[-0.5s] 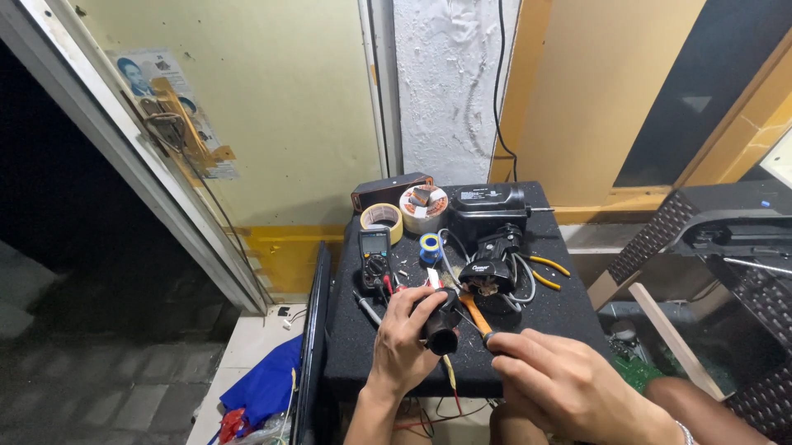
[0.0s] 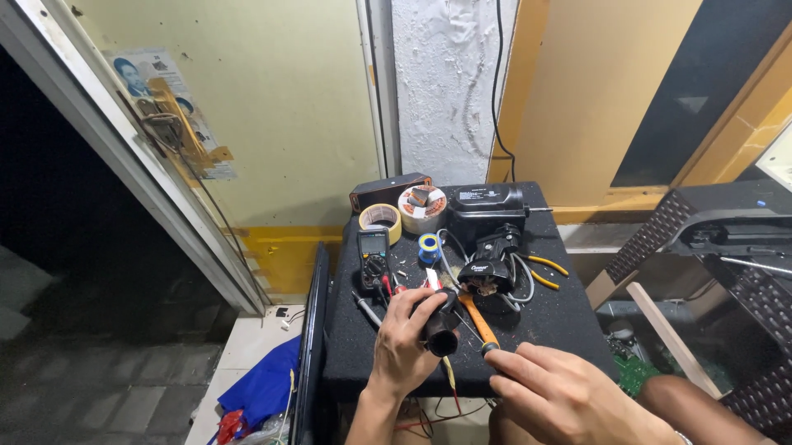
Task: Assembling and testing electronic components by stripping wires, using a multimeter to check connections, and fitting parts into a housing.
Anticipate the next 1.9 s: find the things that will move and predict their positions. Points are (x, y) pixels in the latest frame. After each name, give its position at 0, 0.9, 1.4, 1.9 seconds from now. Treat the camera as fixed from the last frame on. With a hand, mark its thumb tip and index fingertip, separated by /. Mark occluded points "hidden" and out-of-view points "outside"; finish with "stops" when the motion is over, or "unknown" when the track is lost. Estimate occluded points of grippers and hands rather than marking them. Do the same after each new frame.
black plastic tubular housing: (442, 325) (443, 334) (449, 347) (461, 353)
screwdriver: (490, 351) (486, 354) (496, 357) (523, 355)
left hand: (453, 329)/(442, 294) (468, 344)/(433, 312) (465, 382)/(458, 309) (463, 380)/(440, 322)
right hand: (519, 394)/(500, 385) (512, 396)/(497, 393) (518, 394)/(503, 390) (544, 384)/(538, 371)

